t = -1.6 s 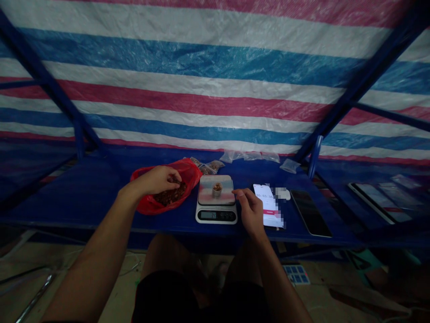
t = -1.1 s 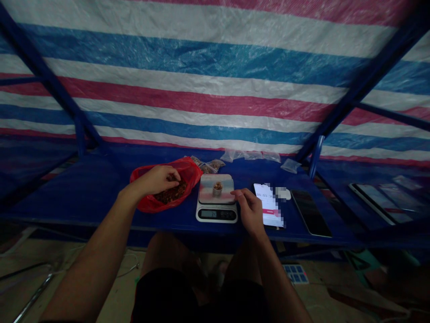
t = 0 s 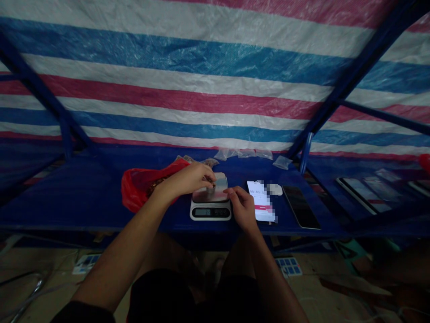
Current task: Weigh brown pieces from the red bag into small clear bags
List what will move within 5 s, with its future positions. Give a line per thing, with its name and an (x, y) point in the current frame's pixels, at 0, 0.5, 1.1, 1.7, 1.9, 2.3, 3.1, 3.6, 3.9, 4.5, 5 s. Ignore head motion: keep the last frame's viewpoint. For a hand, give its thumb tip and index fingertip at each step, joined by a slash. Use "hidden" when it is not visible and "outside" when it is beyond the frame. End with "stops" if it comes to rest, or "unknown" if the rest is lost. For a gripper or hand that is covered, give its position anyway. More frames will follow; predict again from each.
small clear zip bag: (222, 153) (222, 153) (222, 153) (222, 153) (222, 153) (222, 153) (220, 155) (208, 150) (187, 175) (181, 190) (190, 192)
left hand: (211, 185)/(216, 187) (212, 183)/(218, 182) (169, 193)/(175, 191) (173, 188)/(176, 189) (171, 190)/(175, 187) (169, 190)/(175, 189) (170, 191)/(172, 186) (172, 193)/(168, 178) (195, 191)/(186, 160) (191, 198)/(187, 181) (200, 198)/(196, 183)
right hand: (229, 189)/(223, 195) (229, 189)/(224, 195) (228, 190)/(223, 196) (229, 189)/(224, 194) (227, 172)/(224, 169) (228, 158)/(213, 155) (223, 155)/(217, 156) (210, 161)/(205, 146) (187, 188)/(177, 170) (211, 193)/(211, 179) (204, 192)/(199, 184)

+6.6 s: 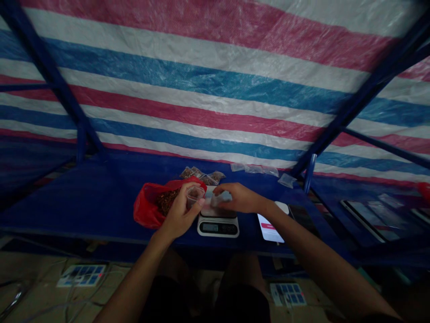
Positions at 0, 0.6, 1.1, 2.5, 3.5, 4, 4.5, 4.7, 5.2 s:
small clear zip bag: (195, 196) (212, 192) (237, 169) hidden (237, 179) stops
left hand: (202, 198)/(200, 187) (204, 203)/(196, 180) (156, 195)/(145, 192) (182, 205)/(187, 194) (200, 186)/(205, 190) (227, 183)/(232, 186) (224, 188)/(230, 188) (225, 185)/(232, 184) (225, 185)/(230, 188)
right hand: (220, 205)/(213, 195) (222, 182)/(217, 183) (243, 162)/(239, 163) (223, 189)/(222, 191) (235, 197)/(234, 201) (237, 201)/(235, 207) stops

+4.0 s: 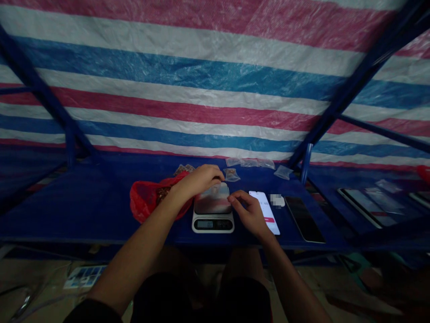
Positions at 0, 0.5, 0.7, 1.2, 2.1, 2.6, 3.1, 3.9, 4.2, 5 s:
left hand: (221, 180)/(225, 182) (217, 184)/(224, 184) (219, 182)/(225, 180) (219, 181)/(224, 185) (222, 181)/(226, 183) (176, 198)/(184, 199) (182, 198)/(185, 200) (213, 183)/(218, 186) (213, 184)/(219, 187) (188, 193)/(191, 197)

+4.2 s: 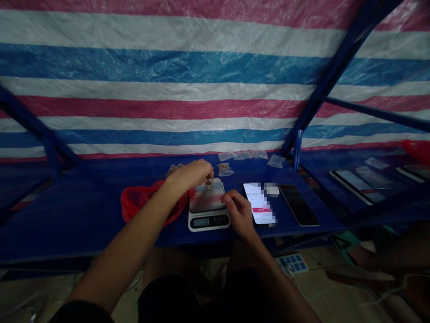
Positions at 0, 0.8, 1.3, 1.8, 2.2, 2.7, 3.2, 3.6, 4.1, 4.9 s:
left hand: (205, 182)/(212, 184) (179, 194)/(184, 198) (176, 206)/(181, 200) (172, 202)/(177, 205) (180, 192)/(184, 193) (212, 179)/(215, 181) (210, 178)/(216, 174) (184, 191)/(187, 188) (183, 192)/(184, 193) (205, 182)/(207, 183)

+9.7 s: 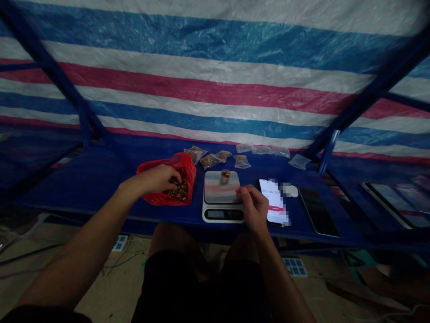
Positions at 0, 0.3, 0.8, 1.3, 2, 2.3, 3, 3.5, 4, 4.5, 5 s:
left hand: (173, 185)/(181, 186) (174, 185)/(182, 185) (177, 179)/(185, 181) (216, 170)/(224, 168) (228, 176)/(237, 175) (228, 176)/(236, 172) (227, 168)/(235, 173) (222, 165)/(229, 169) (220, 168)/(225, 171) (221, 171)/(225, 173) (224, 168)/(229, 170)
right hand: (242, 189)/(237, 197) (242, 189)/(237, 197) (247, 188)/(240, 196) (247, 188)/(240, 197) (246, 188)/(239, 197) (246, 187)/(239, 197) (257, 185)/(249, 191) (260, 182)/(253, 184) (236, 164)/(233, 166) (229, 164)/(225, 165) (234, 163)/(230, 164)

